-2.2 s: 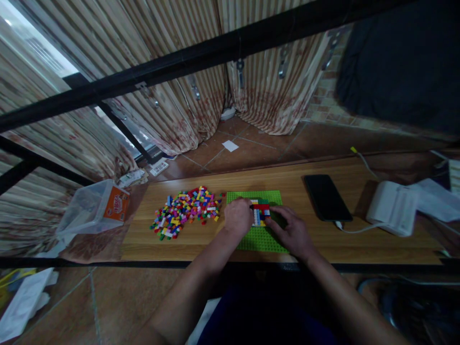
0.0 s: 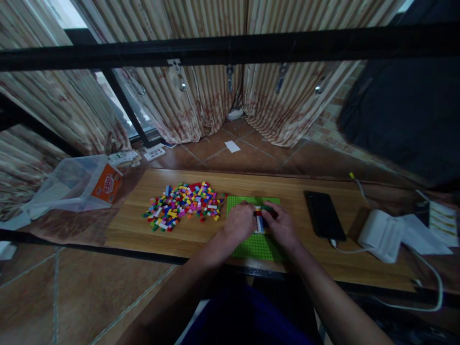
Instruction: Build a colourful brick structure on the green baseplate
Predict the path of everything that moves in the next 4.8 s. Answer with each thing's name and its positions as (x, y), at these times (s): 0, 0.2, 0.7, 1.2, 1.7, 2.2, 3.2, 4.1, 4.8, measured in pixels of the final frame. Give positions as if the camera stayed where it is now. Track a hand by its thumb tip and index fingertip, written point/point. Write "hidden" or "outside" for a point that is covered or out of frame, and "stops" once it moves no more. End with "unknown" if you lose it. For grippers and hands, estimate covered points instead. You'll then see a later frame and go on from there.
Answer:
left hand: (253, 215)/(254, 215) (254, 215)/(255, 215) (249, 220)/(258, 215) (254, 215)/(256, 210) (245, 217)/(250, 214) (254, 232)/(249, 217) (253, 232)/(249, 216) (254, 233)/(249, 217) (200, 218)/(202, 210)
right hand: (262, 210)/(261, 203) (265, 216)/(260, 209) (255, 219)/(248, 212) (254, 220)/(251, 215) (261, 215)/(260, 211) (255, 216)/(254, 212) (254, 213)/(255, 208) (253, 210)/(254, 207) (278, 222)/(278, 219)

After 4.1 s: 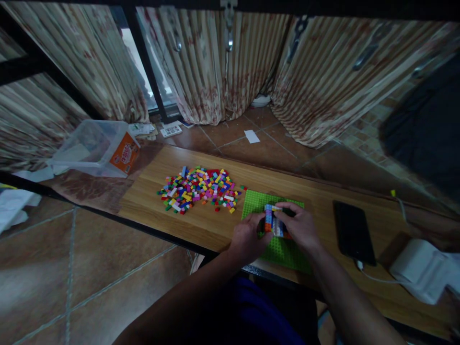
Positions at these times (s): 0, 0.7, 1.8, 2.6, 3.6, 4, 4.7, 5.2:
small yellow brick: (232, 210) (232, 210) (232, 205) (262, 217) hidden hidden hidden hidden
left hand: (271, 234)/(268, 216) (215, 207)/(218, 199) (229, 210)/(230, 209) (259, 218)/(266, 219) (274, 218)/(275, 221) (271, 215)/(275, 218) (274, 213)/(275, 213) (273, 217)/(275, 215)
right hand: (275, 210)/(275, 207) (300, 228)/(298, 224) (299, 227)/(294, 224) (300, 227)/(294, 225) (300, 227)/(294, 225) (300, 227)/(293, 225) (300, 228)/(294, 225) (296, 230)/(292, 227)

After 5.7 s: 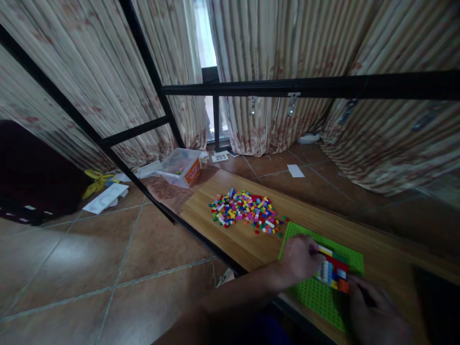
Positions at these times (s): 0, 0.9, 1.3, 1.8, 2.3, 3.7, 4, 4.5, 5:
left hand: (322, 258)/(321, 256) (213, 219)/(215, 213) (221, 224)/(222, 215) (233, 227)/(234, 219) (251, 229)/(247, 227) (251, 226)/(255, 227) (252, 226)/(259, 225) (258, 226)/(261, 224) (258, 218)/(258, 219)

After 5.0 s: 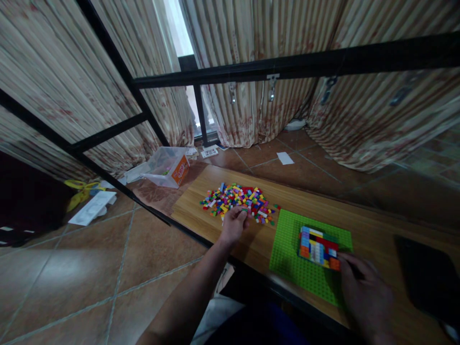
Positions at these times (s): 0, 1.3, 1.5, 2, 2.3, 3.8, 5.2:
small green brick: (241, 210) (266, 217) (294, 241) (313, 258) (315, 261) (313, 242) (317, 243)
left hand: (249, 211)/(249, 212) (271, 217)/(267, 228) (295, 233)/(292, 246) (316, 252)/(304, 272) (318, 254)/(311, 275) (306, 253)/(302, 262) (314, 246)/(319, 244)
right hand: (342, 260)/(338, 257) (343, 257)/(337, 254) (351, 260)/(343, 254) (317, 267)/(309, 259) (320, 270)/(313, 261) (320, 245)/(316, 244) (327, 248)/(322, 245)

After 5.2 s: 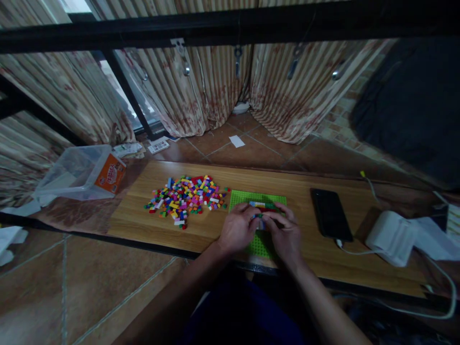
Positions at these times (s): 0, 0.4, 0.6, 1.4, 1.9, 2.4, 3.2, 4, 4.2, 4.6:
left hand: (256, 219)/(260, 216) (257, 217)/(259, 218) (257, 217)/(259, 218) (255, 214)/(254, 219) (259, 214)/(256, 217) (260, 214)/(258, 219) (254, 215)/(255, 218) (251, 216)/(249, 210) unknown
right hand: (266, 217)/(263, 216) (264, 216)/(260, 215) (265, 215)/(261, 214) (282, 218)/(276, 218) (281, 218)/(275, 218) (281, 218)/(274, 217) (281, 218)/(274, 218) (281, 220)/(274, 219) (274, 221)/(275, 213) (259, 226)/(269, 208)

